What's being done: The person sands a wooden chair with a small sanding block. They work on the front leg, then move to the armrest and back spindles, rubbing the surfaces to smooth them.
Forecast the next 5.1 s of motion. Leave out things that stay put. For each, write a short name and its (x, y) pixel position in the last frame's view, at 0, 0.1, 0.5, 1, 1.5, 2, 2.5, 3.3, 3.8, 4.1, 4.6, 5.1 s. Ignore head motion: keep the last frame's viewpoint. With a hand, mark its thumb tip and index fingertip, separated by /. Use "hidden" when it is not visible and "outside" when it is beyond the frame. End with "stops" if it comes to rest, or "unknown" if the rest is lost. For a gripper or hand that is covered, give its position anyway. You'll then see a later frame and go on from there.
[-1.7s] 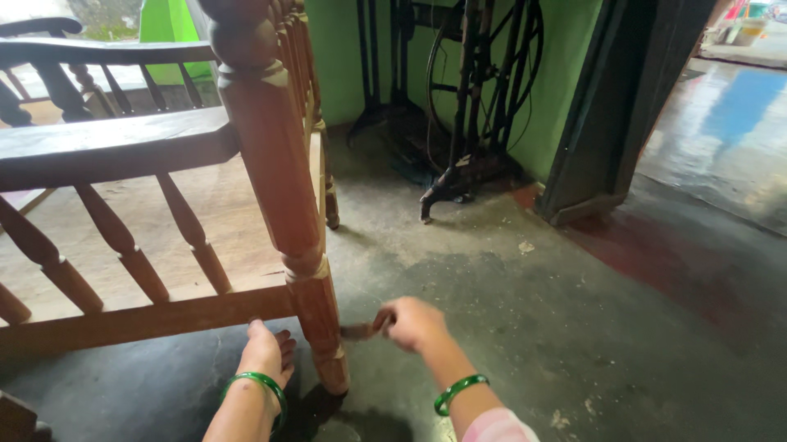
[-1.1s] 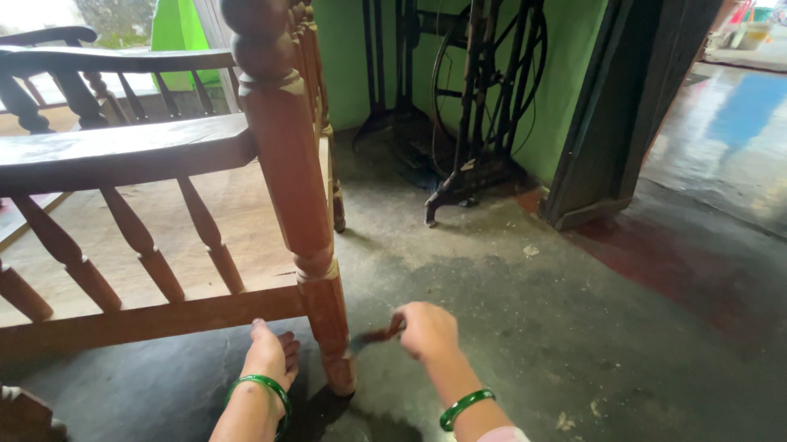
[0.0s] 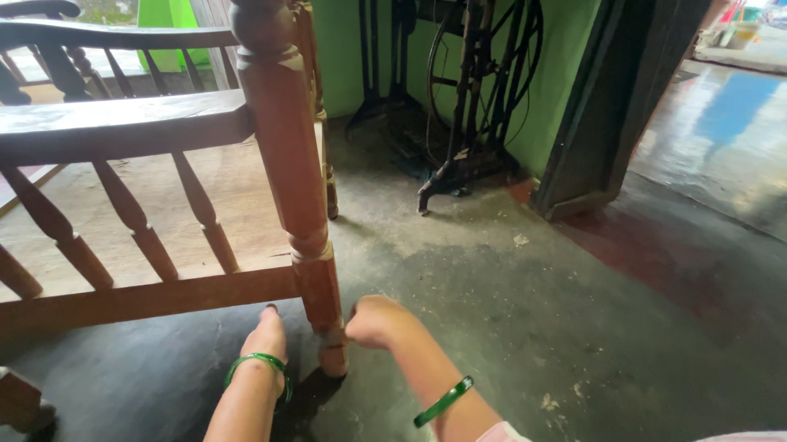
small paintbrush with orange handle: (338, 334) (323, 339) (277, 327) (283, 324) (296, 331) (277, 327) (281, 314) (278, 348) (301, 341) (294, 352) (313, 358) (337, 345)
left hand: (269, 306)/(283, 333) (275, 312)/(284, 344) (299, 326)/(303, 340) (274, 333)/(272, 336) (285, 338)/(282, 339) (273, 339)/(270, 343) (271, 326)/(275, 328) (254, 352)/(245, 366) (290, 348)/(282, 368) (299, 350)/(299, 362) (308, 357)/(307, 365) (304, 338)/(302, 347)
right hand: (357, 331)/(356, 328) (340, 334)/(345, 330) (300, 343)/(301, 314) (318, 338)/(321, 334) (350, 326)/(345, 321) (354, 323)/(350, 318) (349, 321)/(346, 318) (357, 324)/(354, 323) (344, 332)/(344, 339) (309, 330)/(307, 355) (312, 346)/(311, 350) (357, 346)/(357, 347)

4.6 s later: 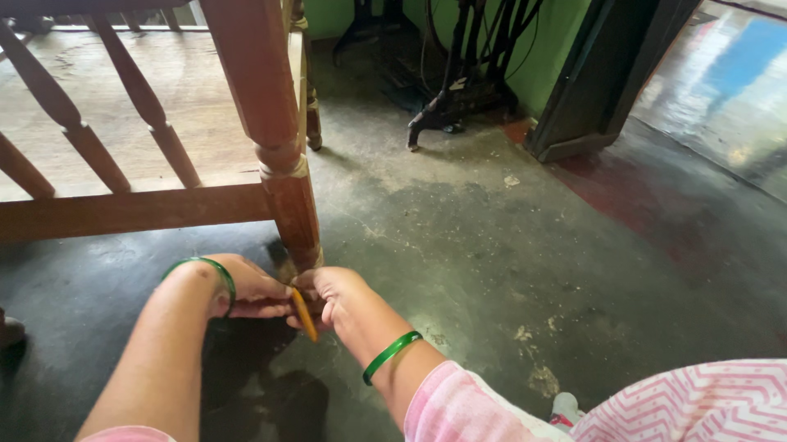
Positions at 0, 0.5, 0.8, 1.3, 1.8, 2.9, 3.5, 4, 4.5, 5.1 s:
small paintbrush with orange handle: (294, 292) (319, 280) (366, 230) (339, 230) (340, 244) (268, 241) (251, 234) (267, 247) (269, 246) (264, 225)
left hand: (289, 290)/(288, 297) (285, 271)/(283, 281) (278, 261)/(276, 274) (276, 259)/(280, 273) (258, 234)/(275, 253) (276, 246)/(292, 276) (251, 250)/(242, 255) (261, 256)/(251, 266) (271, 259)/(266, 242) (263, 239)/(258, 243)
right hand: (293, 280)/(292, 285) (341, 281)/(341, 282) (391, 232)/(380, 232) (371, 231)/(349, 231) (377, 236)/(356, 237) (293, 249)/(297, 233) (283, 272)/(295, 236) (308, 273)/(318, 246) (309, 274)/(316, 257) (309, 278)/(314, 263)

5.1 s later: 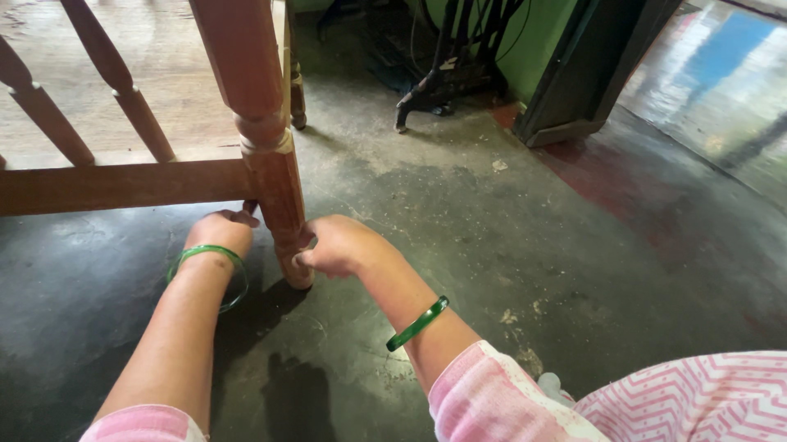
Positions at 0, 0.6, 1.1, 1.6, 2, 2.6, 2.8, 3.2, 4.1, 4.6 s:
small paintbrush with orange handle: (250, 207) (253, 221) (263, 233) (260, 242) (255, 233) (267, 229) (345, 216) (333, 189) (327, 180) (331, 212)
left hand: (249, 222)/(244, 226) (254, 219)/(248, 233) (266, 230)/(253, 244) (257, 254)/(259, 238) (252, 240)/(262, 260) (270, 241)/(262, 262) (253, 229)/(268, 244) (240, 209)/(270, 226) (226, 221)/(258, 248) (229, 223)/(261, 248)
right hand: (299, 262)/(304, 247) (299, 263)/(304, 252) (298, 251)/(299, 238) (307, 247)/(295, 241) (274, 239)/(278, 257) (281, 251)/(274, 249) (368, 215)/(363, 215) (364, 188)/(349, 188) (349, 184)/(334, 174) (367, 208)/(354, 201)

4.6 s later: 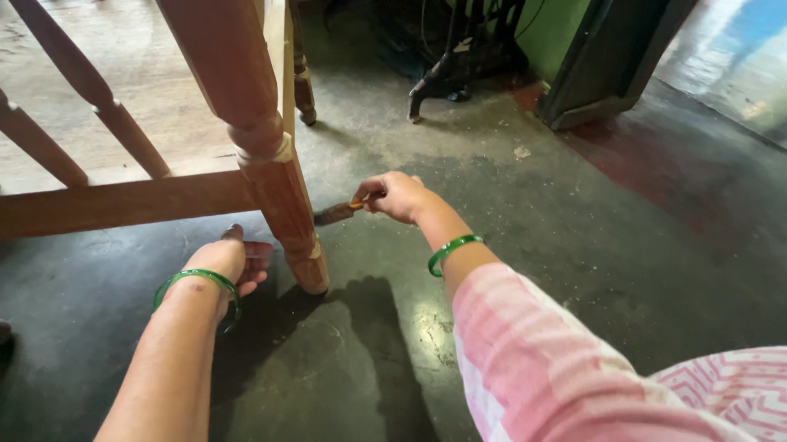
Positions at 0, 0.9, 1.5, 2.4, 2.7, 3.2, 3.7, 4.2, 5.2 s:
small paintbrush with orange handle: (339, 212) (316, 263) (325, 250) (316, 264) (342, 251) (329, 265) (349, 251) (345, 244) (351, 239)
left hand: (235, 229)/(268, 253) (247, 222)/(279, 246) (247, 223)/(276, 246) (244, 227)/(268, 244) (242, 229)/(266, 245) (255, 228)/(276, 244) (243, 238)/(264, 251) (256, 236)/(277, 252) (256, 236)/(275, 253)
right hand: (376, 207)/(363, 200) (357, 251)/(343, 248) (356, 243)/(344, 246) (335, 264)/(332, 270) (364, 238)/(361, 249) (353, 265)/(347, 268) (372, 252)/(365, 252) (365, 246)/(366, 242) (374, 243)/(372, 230)

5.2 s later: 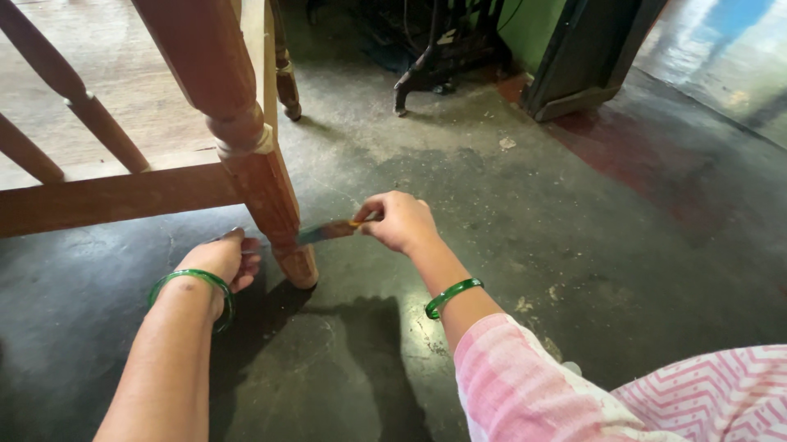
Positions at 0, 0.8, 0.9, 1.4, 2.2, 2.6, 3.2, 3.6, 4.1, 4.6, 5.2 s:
small paintbrush with orange handle: (336, 230) (323, 224) (327, 222) (327, 239) (329, 239) (319, 276) (332, 224) (338, 258) (332, 287) (334, 250) (329, 245)
left hand: (237, 231)/(258, 248) (244, 233)/(257, 249) (242, 232)/(259, 249) (245, 237)/(262, 246) (249, 237)/(265, 248) (253, 241)/(268, 251) (207, 230)/(229, 245) (221, 232)/(237, 244) (233, 231)/(247, 242) (239, 232)/(246, 244) (245, 232)/(252, 244)
right hand: (360, 232)/(357, 219) (353, 229)/(346, 217) (357, 225)/(348, 214) (360, 239)/(342, 230) (364, 245)/(341, 236) (350, 273)/(347, 266) (362, 226)/(358, 221) (360, 260)/(360, 258) (355, 285)/(355, 284) (348, 253)/(349, 250) (342, 251)/(347, 248)

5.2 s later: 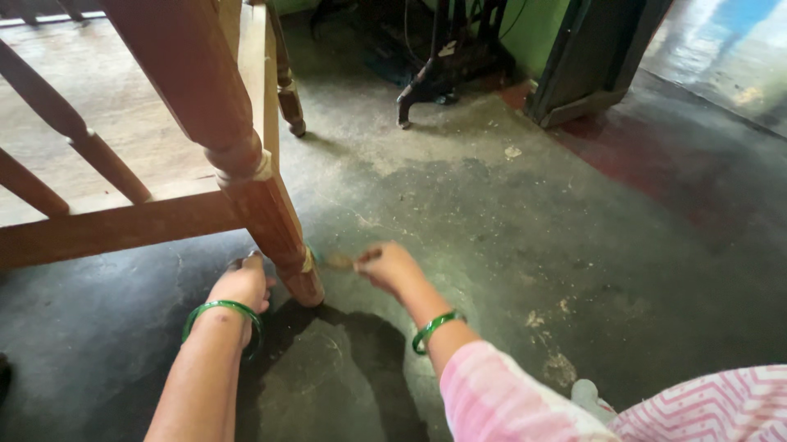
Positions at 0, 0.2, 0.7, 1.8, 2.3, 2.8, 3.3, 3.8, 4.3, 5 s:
small paintbrush with orange handle: (339, 262) (339, 300) (341, 266) (347, 264) (345, 279) (331, 298) (329, 307) (334, 301) (334, 293) (348, 266)
left hand: (256, 251)/(263, 262) (256, 251)/(263, 261) (251, 241)/(265, 256) (249, 254)/(261, 269) (246, 257)/(267, 286) (238, 255)/(258, 278) (245, 256)/(272, 285) (242, 257)/(261, 279) (241, 258)/(262, 277) (235, 266)/(255, 286)
right hand: (352, 267)/(357, 263) (361, 295)/(363, 288) (357, 273)/(358, 271) (373, 276)/(362, 271) (367, 283)/(360, 280) (354, 299)/(344, 297) (349, 305)/(341, 302) (347, 306)/(337, 303) (355, 298)/(343, 296) (365, 267)/(365, 269)

